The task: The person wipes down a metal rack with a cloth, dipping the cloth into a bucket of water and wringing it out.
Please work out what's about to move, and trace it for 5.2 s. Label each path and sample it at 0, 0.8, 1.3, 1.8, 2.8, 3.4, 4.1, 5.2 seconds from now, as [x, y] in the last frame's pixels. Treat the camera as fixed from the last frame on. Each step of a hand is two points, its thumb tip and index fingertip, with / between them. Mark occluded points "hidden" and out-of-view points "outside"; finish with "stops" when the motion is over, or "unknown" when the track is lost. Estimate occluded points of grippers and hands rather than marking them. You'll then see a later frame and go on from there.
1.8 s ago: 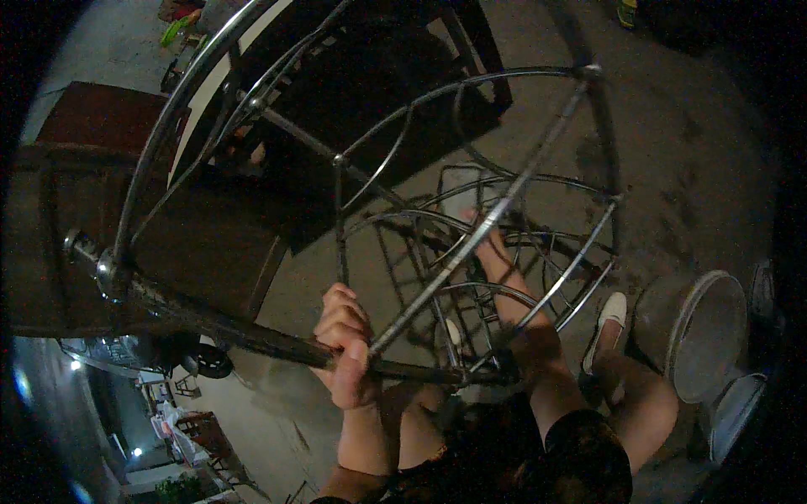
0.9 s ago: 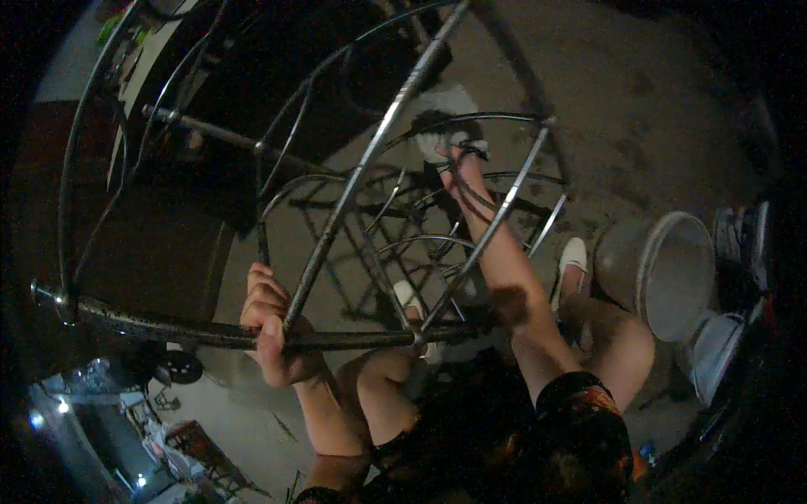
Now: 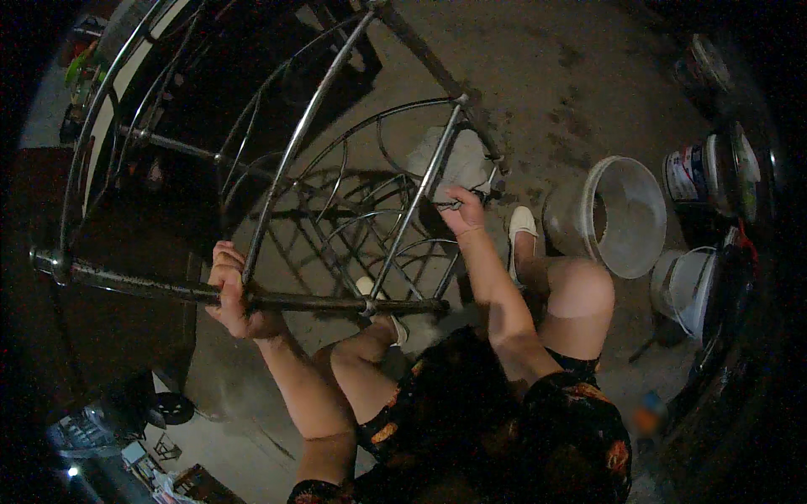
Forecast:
chrome metal corner rack: [290, 176] [242, 197] [232, 190] [223, 217] [369, 132] [380, 135] [418, 133] [365, 178]
gray cleaning cloth: [454, 161] [355, 108] [305, 144] [405, 132] [376, 140] [455, 136] [461, 132] [379, 239]
left hand: [236, 283]/[242, 284] [196, 293]/[207, 297] [190, 292]/[204, 297] [218, 284]/[220, 292] [403, 269]/[376, 229] [409, 257]/[383, 226] [416, 237]/[400, 220] [465, 278]/[440, 263]
right hand: [450, 185]/[447, 175] [361, 132]/[353, 130] [329, 132]/[305, 142] [429, 131]/[412, 130] [372, 158]/[374, 149] [445, 139]/[445, 129] [450, 141]/[454, 137] [396, 242]/[376, 241]

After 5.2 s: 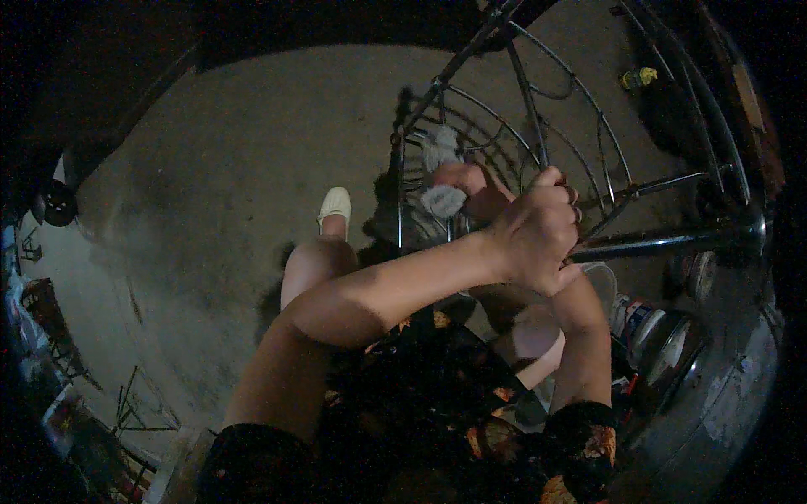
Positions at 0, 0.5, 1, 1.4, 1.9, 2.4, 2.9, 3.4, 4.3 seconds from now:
chrome metal corner rack: [555, 145] [578, 162] [598, 174] [580, 190] [526, 107] [441, 54] [361, 52] [378, 78] [405, 55]
gray cleaning cloth: [440, 174] [423, 120] [533, 180] [519, 209] [493, 175] [485, 163] [457, 130] [382, 126] [476, 210]
left hand: [565, 267]/[556, 244] [559, 255]/[555, 233] [569, 215]/[558, 215] [560, 176]/[545, 179] [481, 116]/[464, 135] [321, 53]/[331, 80] [262, 56]/[255, 48] [274, 94]/[286, 104] [332, 43]/[329, 48]
right hand: [452, 188]/[435, 173] [471, 209]/[464, 191] [544, 202]/[543, 199] [512, 226]/[523, 210] [505, 194]/[519, 164] [505, 175]/[510, 166] [435, 160]/[442, 146] [388, 136]/[384, 136] [497, 243]/[495, 244]

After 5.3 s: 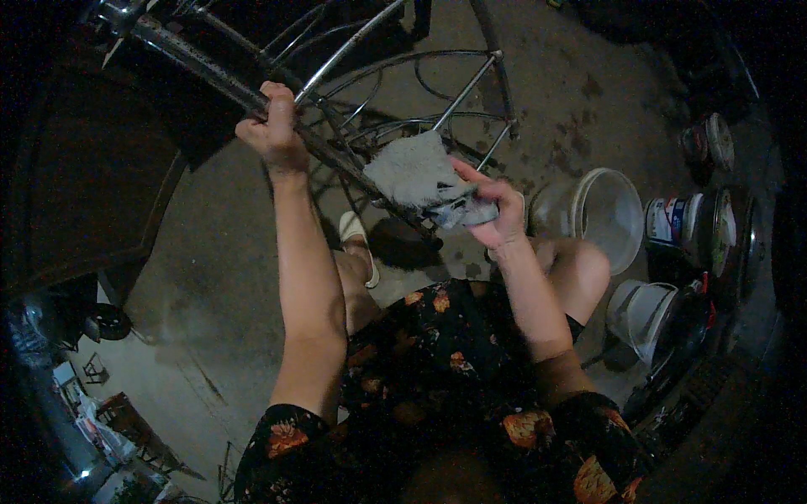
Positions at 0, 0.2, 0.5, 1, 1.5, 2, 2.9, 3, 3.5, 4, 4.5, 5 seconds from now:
chrome metal corner rack: [328, 82] [329, 77] [329, 77] [351, 71] [355, 70] [339, 71] [295, 98] [293, 96] [288, 121] [281, 124] [274, 138] [280, 141]
gray cleaning cloth: [422, 179] [413, 181] [461, 162] [519, 180] [508, 152] [496, 112] [409, 143] [375, 167] [408, 71] [409, 52] [426, 195] [422, 201]
left hand: [281, 90]/[290, 99] [281, 94]/[288, 96] [282, 92]/[290, 95] [282, 92]/[289, 91] [280, 89]/[291, 99] [286, 87]/[290, 102] [238, 149]/[245, 141] [224, 146]/[233, 145] [212, 193]/[228, 189] [213, 187]/[221, 183] [211, 188]/[221, 192] [225, 189]/[233, 189]
right hand: [492, 174]/[449, 159] [468, 171]/[433, 175] [483, 197]/[470, 166] [528, 198]/[543, 147] [543, 151]/[521, 134] [509, 110]/[505, 106] [405, 162]/[422, 133] [383, 194]/[396, 158] [411, 99]/[429, 68] [399, 74]/[413, 45] [446, 211]/[428, 188] [435, 212]/[413, 182]

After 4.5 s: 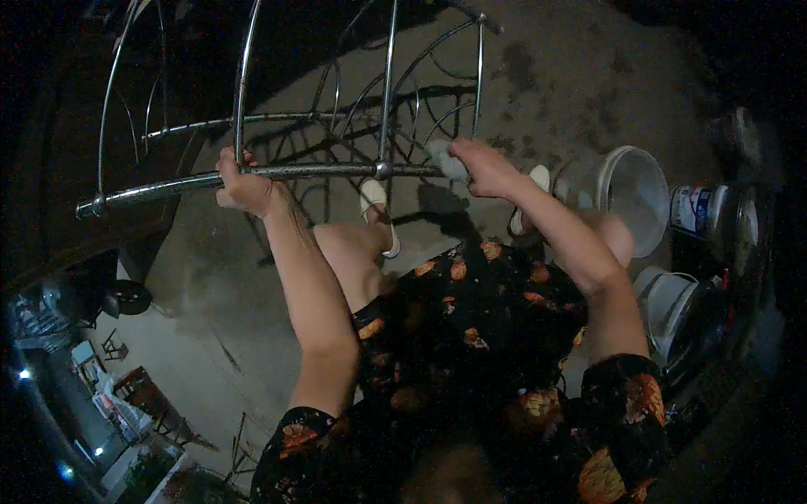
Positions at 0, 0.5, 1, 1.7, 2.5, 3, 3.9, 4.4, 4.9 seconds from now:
chrome metal corner rack: [290, 101] [297, 103] [289, 104] [290, 91] [281, 80] [280, 89] [302, 77] [307, 80] [305, 71]
gray cleaning cloth: [448, 161] [443, 168] [479, 156] [434, 169] [463, 132] [497, 123] [451, 163] [458, 161] [474, 158]
left hand: [226, 151]/[236, 155] [240, 151]/[249, 151] [234, 142]/[244, 145] [244, 138]/[245, 144] [233, 129]/[245, 135] [229, 136]/[232, 150] [247, 112]/[254, 115] [244, 112]/[250, 112] [240, 109]/[246, 111]
right hand: [467, 178]/[449, 154] [456, 179]/[434, 149] [497, 177]/[492, 158] [439, 177]/[436, 176] [464, 128]/[462, 128] [483, 143]/[505, 121] [472, 177]/[450, 147] [473, 183]/[461, 150] [503, 175]/[501, 168]

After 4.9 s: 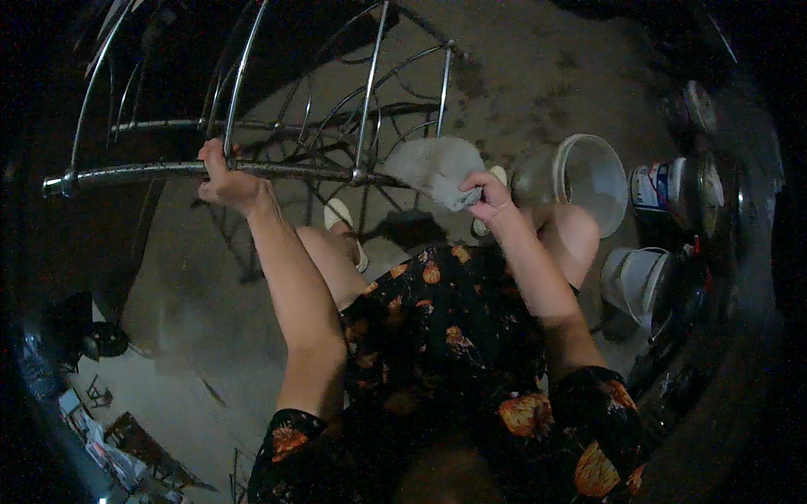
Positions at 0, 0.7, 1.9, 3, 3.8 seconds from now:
chrome metal corner rack: [271, 101] [348, 53] [606, 138] stops
gray cleaning cloth: [436, 170] [512, 203] [660, 278] [663, 243] [665, 186]
translucent plastic water bucket: [575, 185] [575, 185] [575, 185] [540, 150] [583, 197]
left hand: [212, 144]/[217, 145] [139, 230]/[143, 202] [512, 61]/[524, 71] [502, 156]/[506, 160] [577, 124]/[585, 104]
right hand: [466, 184]/[463, 177] [551, 241]/[531, 186] [661, 309]/[659, 303] [670, 272]/[677, 241] [675, 196]/[672, 196]

